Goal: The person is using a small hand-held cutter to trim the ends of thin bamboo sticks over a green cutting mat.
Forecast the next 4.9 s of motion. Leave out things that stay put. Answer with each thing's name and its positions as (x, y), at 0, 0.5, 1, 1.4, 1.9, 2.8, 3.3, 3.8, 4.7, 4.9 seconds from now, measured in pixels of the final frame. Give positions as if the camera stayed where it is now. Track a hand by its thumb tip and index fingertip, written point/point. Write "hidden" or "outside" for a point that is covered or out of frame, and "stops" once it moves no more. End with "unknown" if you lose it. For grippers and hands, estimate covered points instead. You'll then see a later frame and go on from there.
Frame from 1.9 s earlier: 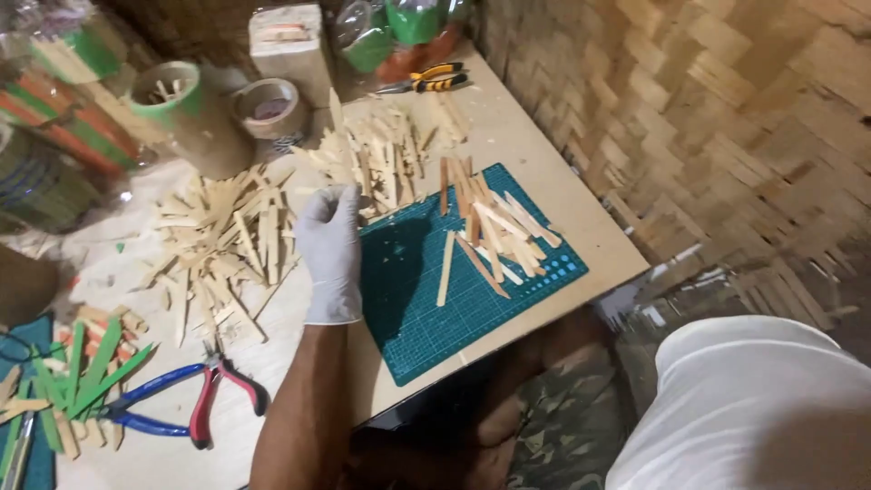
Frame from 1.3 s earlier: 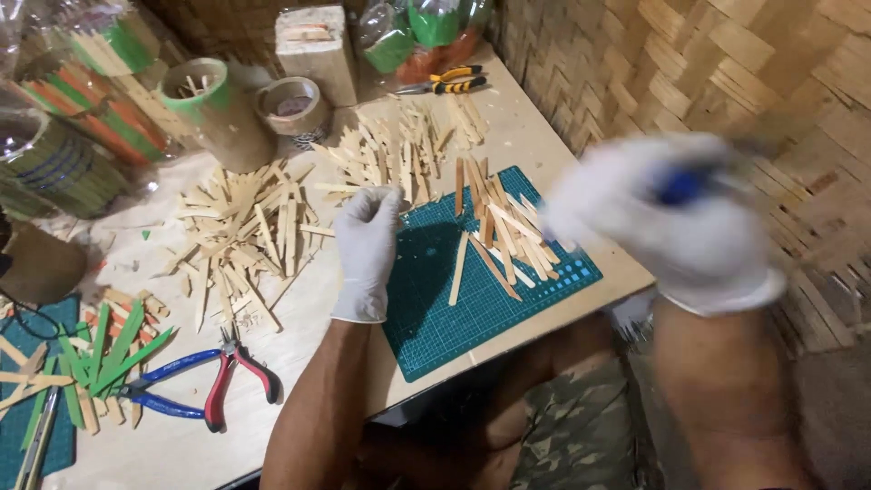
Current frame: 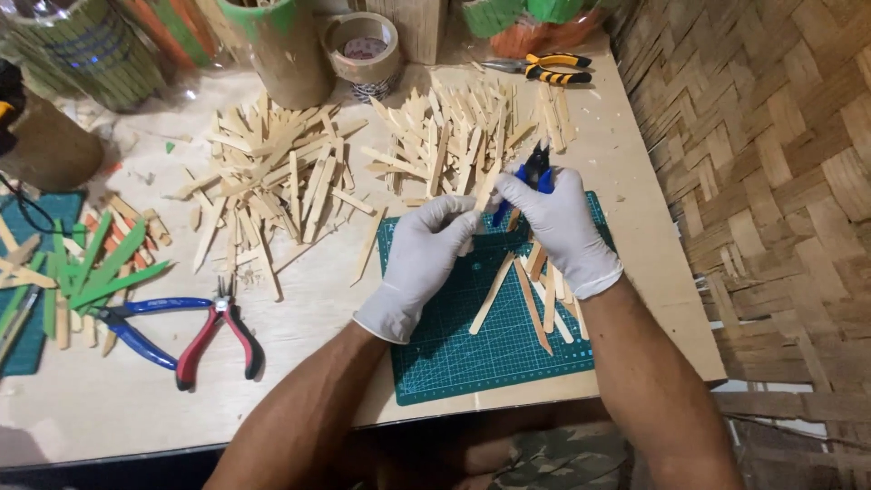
blue-handled flush cutter: (532, 174) (554, 165) (574, 161) (563, 162) (552, 167) (584, 154) (562, 159) (611, 200) (605, 260) (563, 244)
pointed pale bamboo stick: (487, 188) (490, 182) (483, 173) (474, 177) (471, 177) (508, 183) (504, 200) (471, 194) (487, 209) (485, 209)
left hand: (482, 221)/(481, 209) (461, 196)/(465, 182) (453, 191)/(438, 161) (458, 194)/(445, 174) (448, 186)/(436, 166) (480, 218)/(478, 206) (497, 235)/(500, 217) (473, 216)/(479, 210) (493, 226)/(498, 225) (487, 223)/(492, 230)
right hand: (492, 171)/(503, 187) (511, 167)/(516, 168) (533, 155)/(540, 157) (522, 164)/(528, 161) (517, 169)/(525, 166) (554, 146)/(549, 153) (518, 175)/(519, 172) (582, 222)/(594, 240) (558, 279)/(574, 284) (529, 255)/(544, 272)

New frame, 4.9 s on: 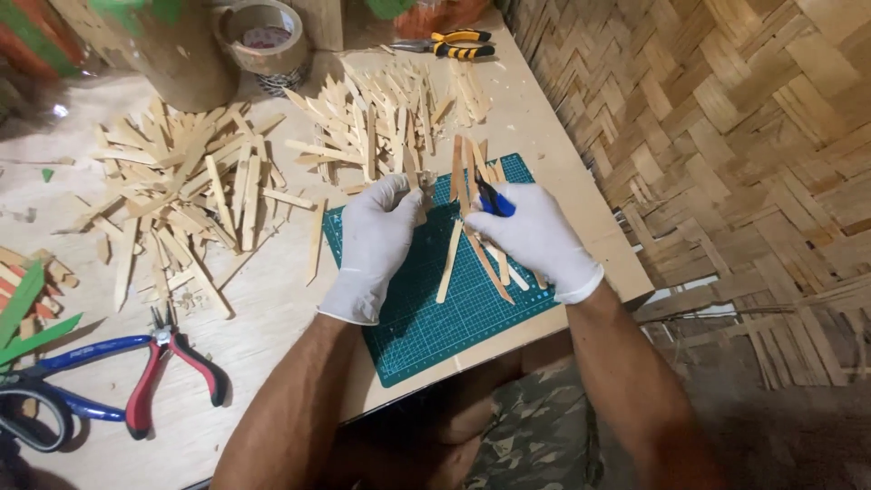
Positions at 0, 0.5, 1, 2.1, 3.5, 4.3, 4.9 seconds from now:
blue-handled flush cutter: (493, 199) (523, 207) (515, 205) (534, 192) (549, 241) (547, 212) (417, 168)
pointed pale bamboo stick: (415, 180) (415, 182) (419, 183) (415, 178) (417, 179) (412, 181) (381, 162)
left hand: (419, 193)/(425, 199) (420, 198)/(429, 199) (423, 199)/(430, 196) (420, 198)/(429, 201) (421, 198)/(429, 189) (414, 197)/(419, 189) (383, 188)/(391, 187)
right hand: (464, 216)/(481, 228) (515, 223)/(534, 239) (508, 215)/(522, 232) (507, 216)/(520, 215) (525, 260)/(552, 272) (515, 236)/(525, 240) (405, 188)/(419, 194)

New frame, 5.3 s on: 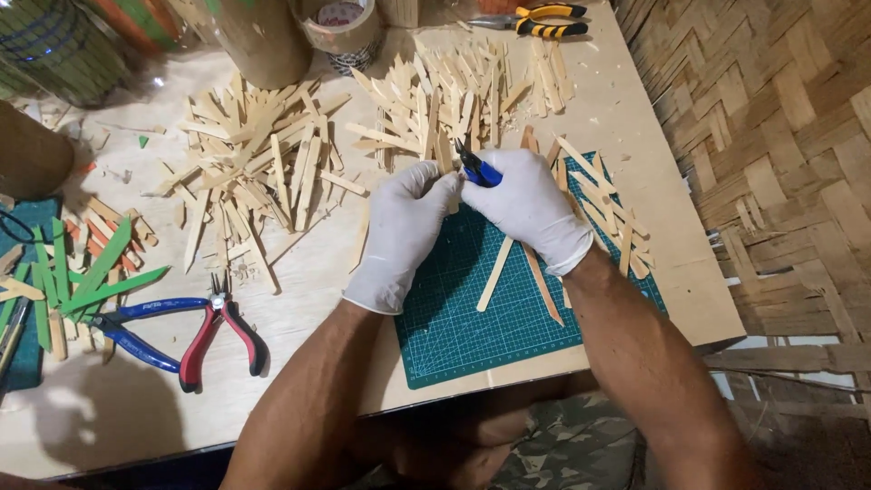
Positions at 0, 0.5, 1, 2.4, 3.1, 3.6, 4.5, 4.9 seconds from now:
blue-handled flush cutter: (476, 167) (514, 149) (513, 162) (521, 157) (580, 127) (581, 129) (555, 123) (545, 146)
pointed pale bamboo stick: (445, 163) (459, 163) (467, 178) (469, 183) (497, 198) (513, 186) (487, 166) (487, 201)
flat pale bamboo stick: (449, 174) (460, 163) (468, 178) (471, 183) (500, 196) (514, 186) (488, 166) (489, 201)
left hand: (448, 179)/(455, 186) (463, 185)/(461, 197) (468, 192)/(471, 199) (485, 208)/(476, 186) (476, 188)/(505, 211) (496, 192)/(513, 213) (464, 186)/(481, 195) (480, 208)/(490, 202)
right hand: (458, 182)/(479, 198) (463, 151)/(472, 145) (463, 164)/(470, 153) (467, 173)/(476, 160) (529, 147)/(537, 133) (526, 156)/(533, 140) (493, 146)/(507, 149) (486, 167)/(513, 168)

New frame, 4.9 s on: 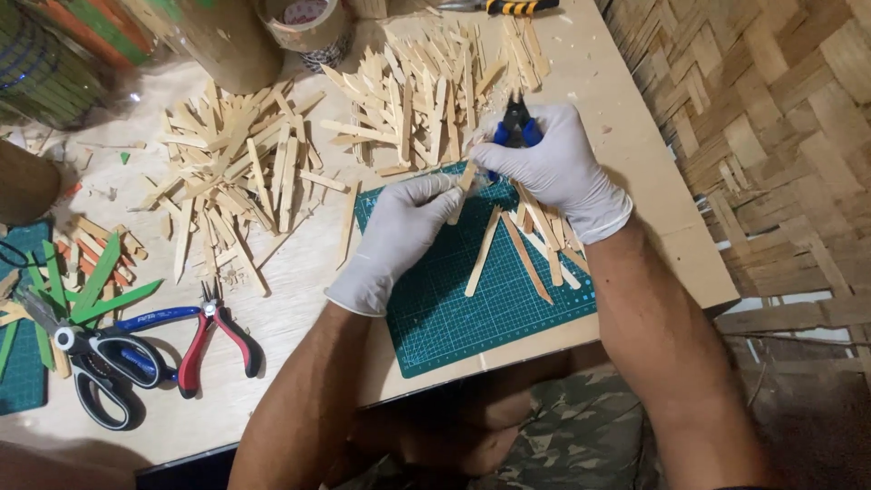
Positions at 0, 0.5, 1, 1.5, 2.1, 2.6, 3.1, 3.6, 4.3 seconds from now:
blue-handled flush cutter: (516, 127) (533, 105) (544, 90) (476, 147) (455, 168) (458, 169) (456, 171) (454, 168) (439, 163)
pointed pale bamboo stick: (464, 188) (468, 162) (473, 150) (430, 113) (442, 113) (450, 108) (449, 111) (441, 116) (433, 118)
flat pale bamboo stick: (465, 188) (470, 162) (475, 150) (431, 113) (443, 112) (451, 108) (450, 111) (442, 116) (435, 117)
left hand: (459, 196)/(468, 188) (449, 187)/(468, 190) (454, 178)/(470, 187) (412, 156)/(420, 145) stops
right hand: (458, 153)/(486, 152) (487, 133)/(496, 123) (496, 120)/(505, 112) (441, 149)/(474, 186) (440, 172)/(460, 199) (447, 173)/(459, 191) (445, 172)/(460, 193) (440, 169)/(464, 190) (441, 154)/(461, 193)

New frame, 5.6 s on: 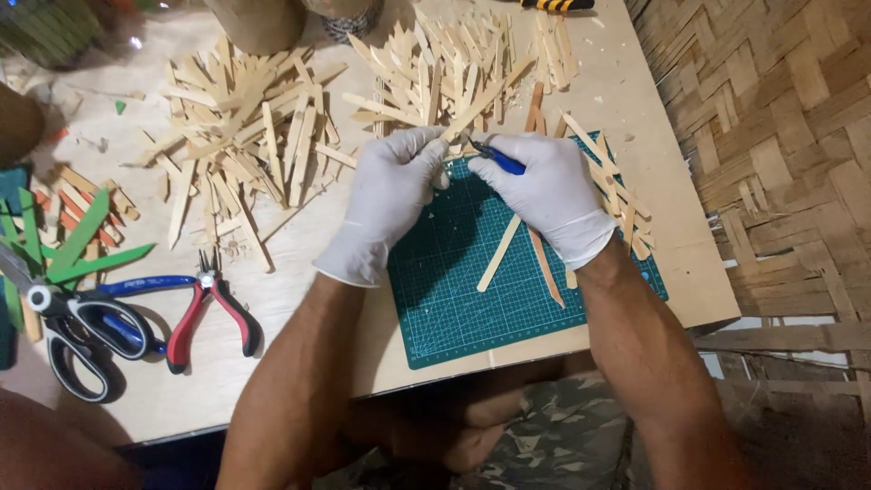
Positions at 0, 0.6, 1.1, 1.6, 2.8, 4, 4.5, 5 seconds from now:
pointed pale bamboo stick: (479, 103) (479, 130) (480, 134) (481, 134) (483, 131) (483, 118) (483, 128) (485, 131)
flat pale bamboo stick: (480, 103) (481, 130) (482, 134) (483, 134) (484, 131) (485, 118) (484, 128) (486, 131)
left hand: (441, 143)/(447, 135) (453, 156)/(456, 148) (452, 161)/(456, 153) (449, 161)/(456, 155) (446, 158)/(458, 156) (446, 150)/(452, 142) (451, 156)/(458, 145) (454, 158)/(459, 149)
right hand: (473, 160)/(480, 147) (474, 172)/(475, 154) (468, 173)/(477, 158) (468, 167)/(499, 174) (476, 150)/(501, 156) (497, 156)/(506, 165) (490, 159)/(501, 163) (487, 160)/(499, 163)

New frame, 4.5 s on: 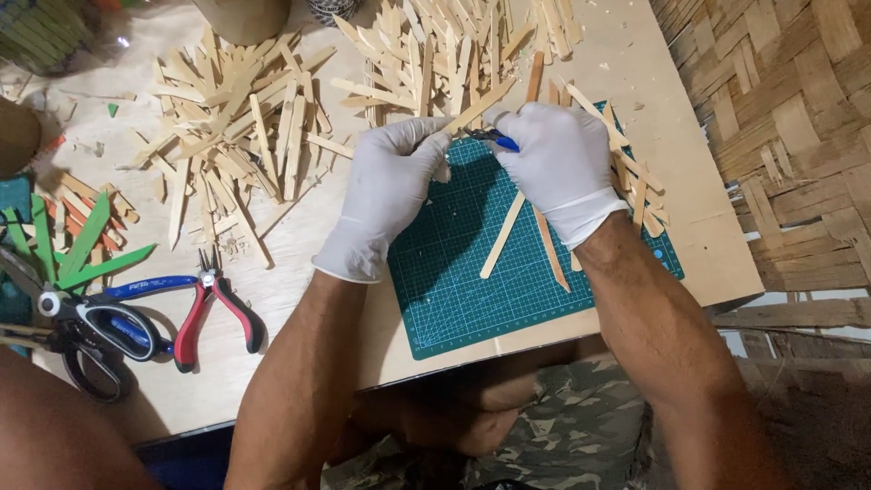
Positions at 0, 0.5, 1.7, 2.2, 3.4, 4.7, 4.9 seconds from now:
blue-handled flush cutter: (497, 139) (496, 140) (548, 93) (566, 80) (539, 95) (500, 120) (494, 123)
pointed pale bamboo stick: (479, 106) (482, 109) (470, 92) (497, 107) (482, 155) (426, 111) (419, 121)
flat pale bamboo stick: (480, 106) (483, 109) (471, 92) (498, 108) (482, 155) (427, 113) (421, 122)
left hand: (447, 139)/(455, 127) (450, 141)/(456, 130) (448, 130)/(459, 130) (474, 147)/(483, 152) (485, 160)/(490, 151) (405, 98)/(409, 69) (386, 95)/(392, 64)
right hand: (490, 140)/(502, 143) (486, 140)/(499, 143) (486, 105)/(499, 103) (493, 88)/(518, 104) (487, 112)/(510, 124) (446, 144)/(461, 155) (445, 154)/(463, 162)

